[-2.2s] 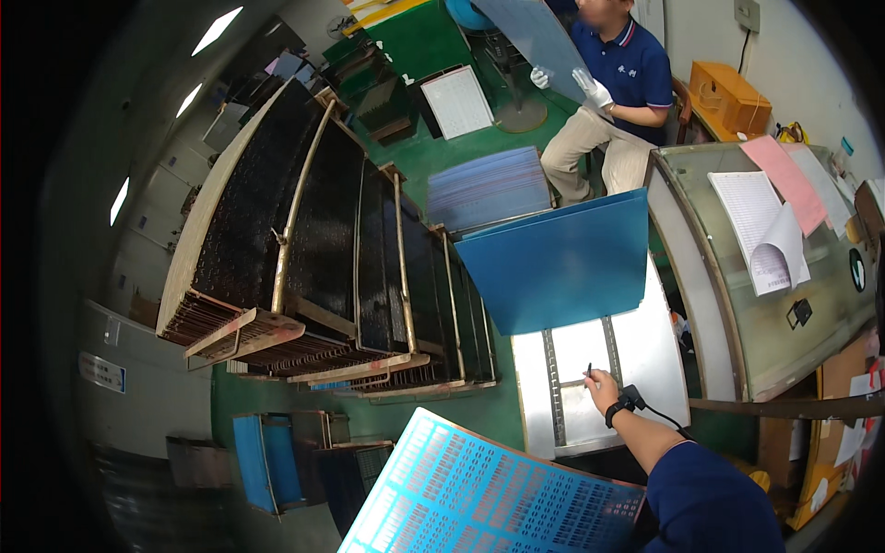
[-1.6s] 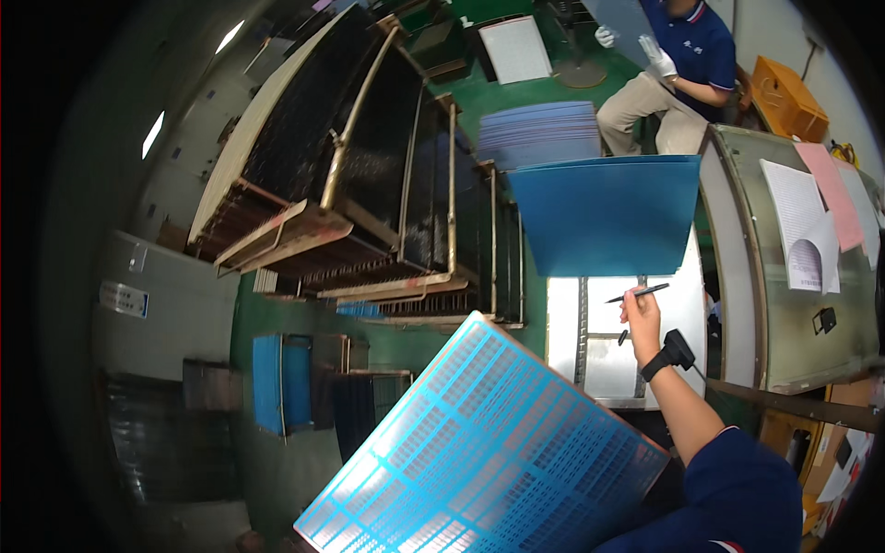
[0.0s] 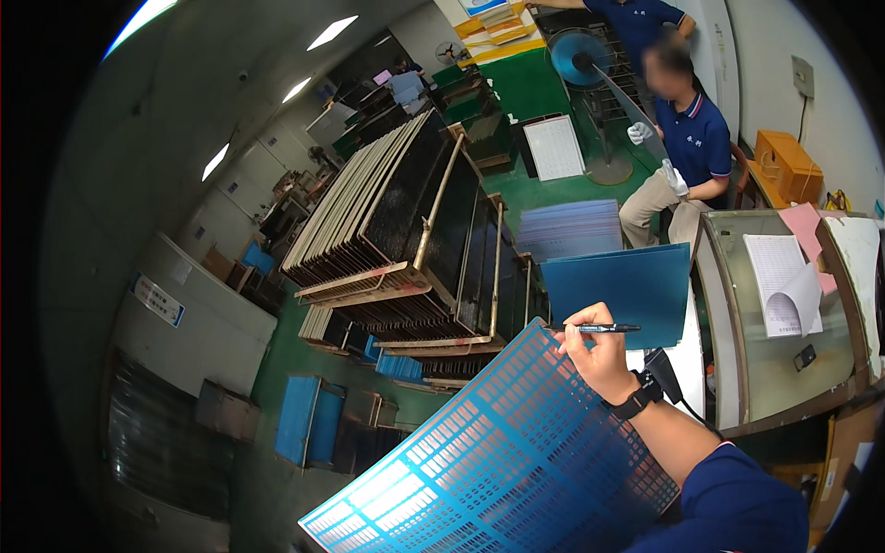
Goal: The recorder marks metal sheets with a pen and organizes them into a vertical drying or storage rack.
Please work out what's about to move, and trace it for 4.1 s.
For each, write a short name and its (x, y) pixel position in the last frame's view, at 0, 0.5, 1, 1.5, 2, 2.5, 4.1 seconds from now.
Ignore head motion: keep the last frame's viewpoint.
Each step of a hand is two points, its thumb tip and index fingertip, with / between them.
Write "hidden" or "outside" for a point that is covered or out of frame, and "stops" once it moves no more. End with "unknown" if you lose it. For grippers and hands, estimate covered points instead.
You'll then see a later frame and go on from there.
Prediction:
black marker pen: (597, 328) (667, 340) (680, 417) (649, 441) stops
blue patterned metal sheet: (519, 463) (500, 484) (498, 505) (487, 500) (424, 451) (447, 487) (348, 469)
left hand: outside outside outside outside outside (328, 545)/(338, 516) outside
right hand: (565, 327)/(570, 324) (656, 342)/(664, 348) (672, 424)/(684, 421) (620, 382)/(602, 400) (655, 290)/(640, 272) (636, 329)/(605, 311) (474, 406)/(467, 406)

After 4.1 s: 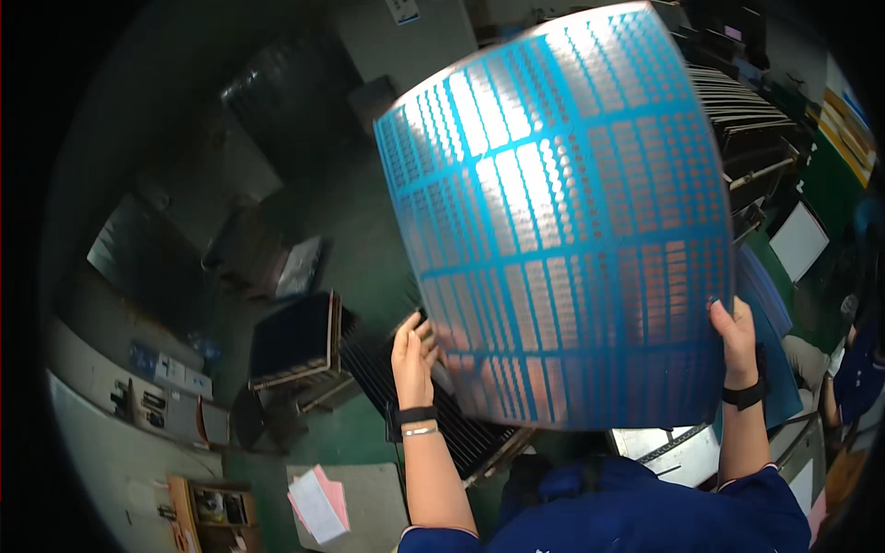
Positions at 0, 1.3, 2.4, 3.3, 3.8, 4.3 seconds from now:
blue patterned metal sheet: (560, 228) (428, 335) hidden hidden hidden hidden
blue patterned metal sheet: hidden hidden (412, 336) (507, 334) (513, 321) (508, 285)
left hand: (417, 337)/(423, 323) (452, 397)/(438, 381) (433, 399)/(417, 383) (407, 338)/(416, 325) (384, 350)/(395, 335) (382, 345)/(383, 327)
right hand: (717, 303)/(699, 297) (462, 359)/(458, 347) (462, 356)/(463, 348) (668, 293)/(643, 286) (659, 284)/(628, 283) (656, 308)/(641, 291)

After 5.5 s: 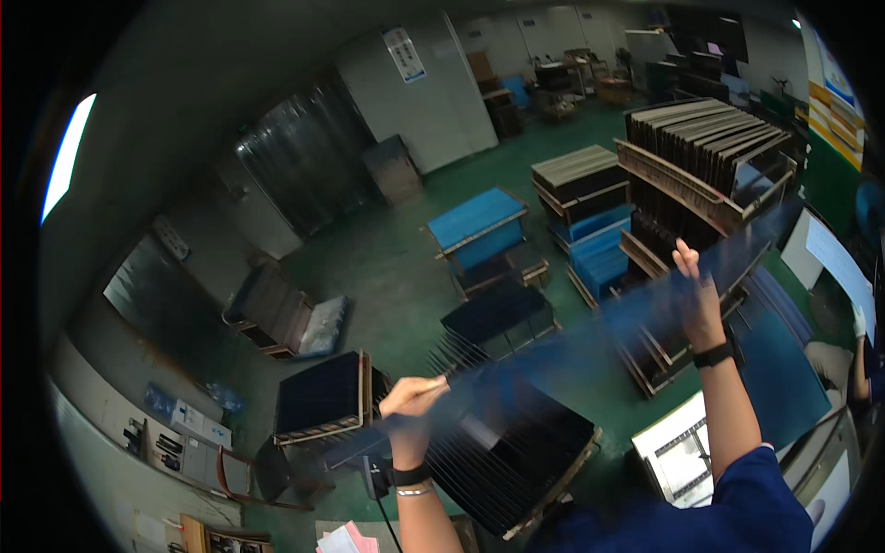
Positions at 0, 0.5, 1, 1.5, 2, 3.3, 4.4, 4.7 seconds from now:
blue patterned metal sheet: (553, 353) (567, 379) (580, 376) (534, 353) (535, 335) (453, 382) hidden hidden
left hand: (443, 390)/(439, 381) (421, 382)/(408, 364) (422, 394)/(437, 377) (429, 404)/(430, 381) (435, 408)/(433, 385) (497, 451)/(481, 438) (495, 458)/(479, 442) (495, 459)/(479, 442)
right hand: (685, 260)/(670, 248) (684, 292)/(652, 277) (666, 298)/(644, 280) (665, 315)/(650, 298) (667, 317)/(655, 295) (523, 404)/(518, 383) (501, 455)/(496, 435) (509, 459)/(507, 447)

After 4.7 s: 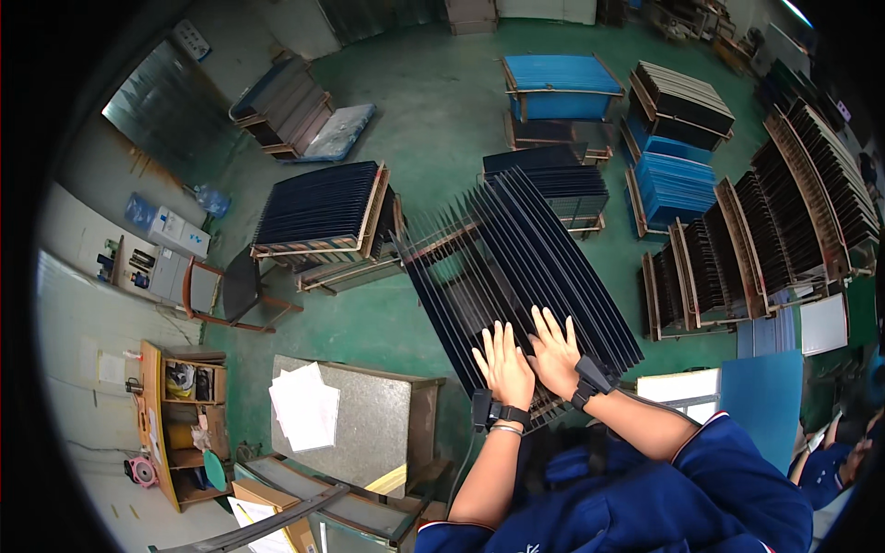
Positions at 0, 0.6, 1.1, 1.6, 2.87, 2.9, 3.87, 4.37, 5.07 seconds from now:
blue patterned metal sheet: hidden (633, 262) (635, 286) (633, 294) (633, 218) (634, 217) (663, 286) (673, 275) (677, 256)
left hand: (517, 351)/(507, 324) (501, 334)/(482, 310) (514, 290)/(521, 268) (467, 299)/(482, 280) (480, 308)/(474, 275) (481, 307)/(476, 274) (520, 225)/(502, 188) (520, 314)/(529, 289) (484, 324)/(493, 298)
right hand: (531, 356)/(533, 340) (764, 261)/(748, 256) (773, 290)/(752, 285) (773, 290)/(746, 269) (770, 250)/(760, 243) (771, 250)/(762, 242) (779, 243)/(759, 220) (773, 244)/(750, 224) (783, 269)/(760, 254)

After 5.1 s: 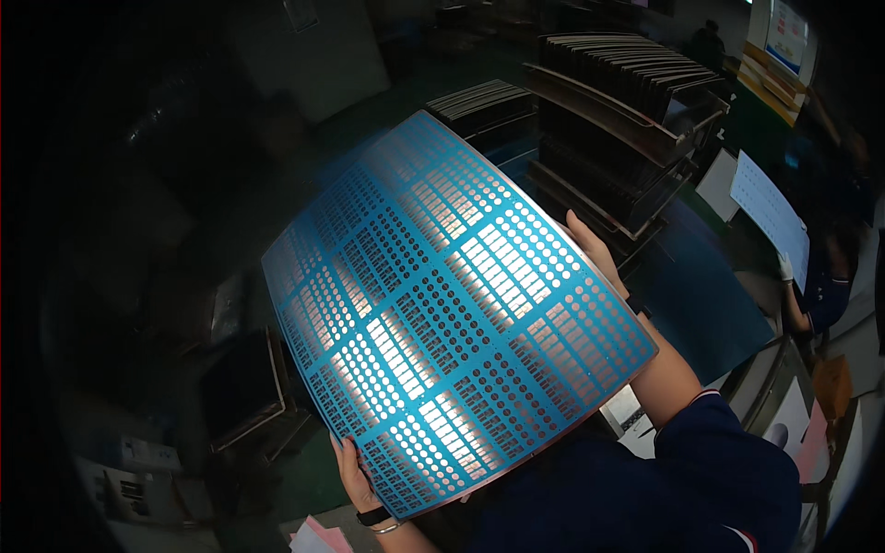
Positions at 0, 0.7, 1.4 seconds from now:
blue patterned metal sheet: (440, 304) (386, 298) (386, 305)
left hand: (342, 438)/(343, 416) (353, 468)/(336, 445) (367, 470)/(355, 446)
right hand: (569, 222)/(531, 232) (559, 259)/(529, 237) (548, 259)/(530, 244)

